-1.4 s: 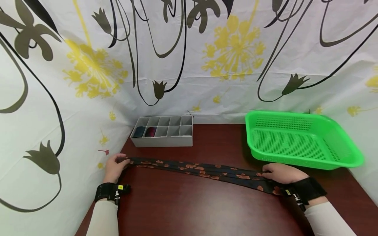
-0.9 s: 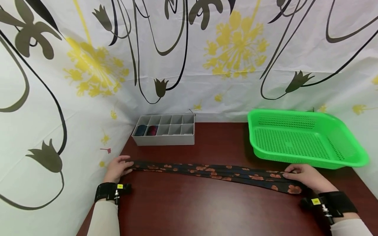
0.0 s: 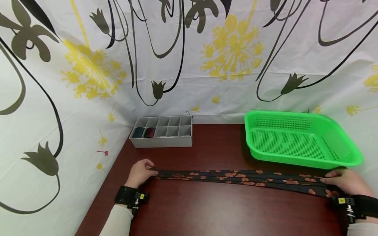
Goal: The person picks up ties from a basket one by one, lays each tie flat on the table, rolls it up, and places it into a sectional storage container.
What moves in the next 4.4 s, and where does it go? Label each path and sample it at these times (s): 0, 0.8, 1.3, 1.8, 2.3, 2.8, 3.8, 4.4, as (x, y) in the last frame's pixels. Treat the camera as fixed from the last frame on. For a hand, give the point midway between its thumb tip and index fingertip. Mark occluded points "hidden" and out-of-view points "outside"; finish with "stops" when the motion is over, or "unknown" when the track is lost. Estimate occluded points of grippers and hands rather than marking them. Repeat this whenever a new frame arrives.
dark tie with orange flowers: (242, 178) (238, 177) stops
left hand: (155, 171) (150, 170) (148, 168) (148, 168) (148, 169) (146, 171) (148, 167) (155, 164)
right hand: (328, 180) (322, 181) (325, 177) (318, 169) (319, 178) (306, 176) (162, 175) (161, 175)

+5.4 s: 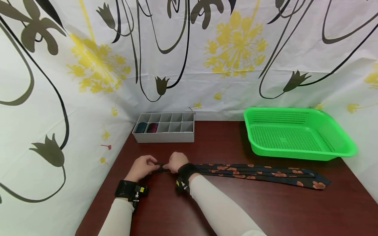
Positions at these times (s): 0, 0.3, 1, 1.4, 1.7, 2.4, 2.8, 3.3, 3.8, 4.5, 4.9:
left hand: (159, 166) (159, 167) (161, 165) (159, 164) (162, 162) (170, 168) (167, 166) (167, 166) (163, 163) (171, 166) (176, 167)
right hand: (167, 169) (171, 171) (170, 170) (173, 170) (178, 169) (177, 169) (178, 170) (178, 170) (180, 163) (179, 167) (179, 167)

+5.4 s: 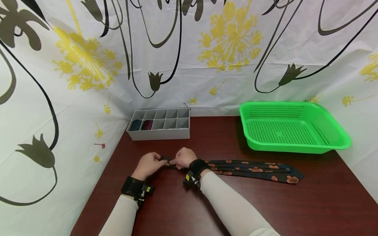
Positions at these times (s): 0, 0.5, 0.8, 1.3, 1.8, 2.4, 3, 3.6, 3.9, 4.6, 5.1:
dark tie with orange flowers: (230, 168) (230, 169) (230, 170) (232, 170) (232, 165) (230, 163) (231, 164) (234, 163) (237, 163) (205, 161) (211, 160)
left hand: (165, 162) (166, 162) (169, 162) (175, 164) (175, 165) (177, 165) (183, 167) (192, 164) (196, 165) (204, 163) (211, 164)
right hand: (175, 165) (177, 163) (180, 164) (182, 165) (184, 162) (185, 161) (188, 164) (198, 164) (200, 165) (211, 166) (218, 166)

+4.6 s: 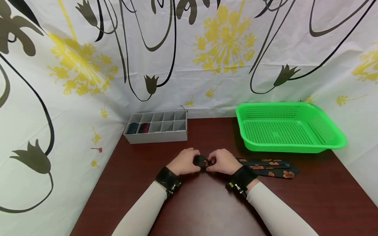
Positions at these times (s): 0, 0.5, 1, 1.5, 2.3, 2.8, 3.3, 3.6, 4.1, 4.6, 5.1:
dark tie with orange flowers: (203, 163) (209, 162) (215, 162) (213, 162) (212, 163) (213, 162) (213, 161) (212, 162) (213, 163) stops
left hand: (202, 165) (209, 166) (214, 165) stops
right hand: (209, 168) (216, 167) (223, 167) (218, 164) (219, 168) (220, 167) (220, 167) (217, 166) (219, 167) (221, 169) (222, 168)

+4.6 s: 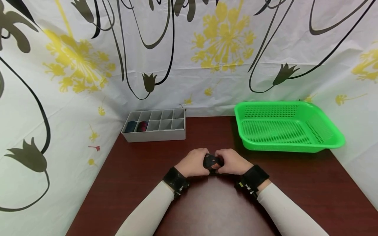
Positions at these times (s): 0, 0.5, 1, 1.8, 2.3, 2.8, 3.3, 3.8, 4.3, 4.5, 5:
dark tie with orange flowers: (212, 162) (213, 162) (213, 163) (213, 162) (212, 162) (212, 162) (214, 161) (214, 157) (212, 155) (212, 155) (208, 154)
left hand: (211, 166) (212, 165) (212, 166) (212, 167) (211, 165) (211, 166) (213, 165) (212, 152) (213, 152) (214, 152) (210, 150)
right hand: (219, 168) (220, 167) (221, 167) (217, 167) (215, 165) (216, 165) (217, 167) (218, 162) (216, 155) (216, 154) (211, 152)

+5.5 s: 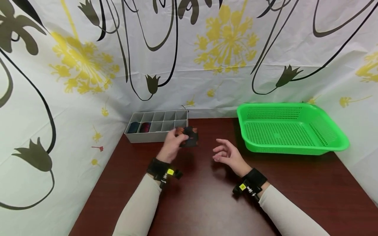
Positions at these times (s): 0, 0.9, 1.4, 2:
dark tie with orange flowers: (188, 136) (156, 122) stops
left hand: (188, 134) (155, 121) (156, 123) (157, 124)
right hand: (218, 149) (218, 154) (187, 132) (181, 130)

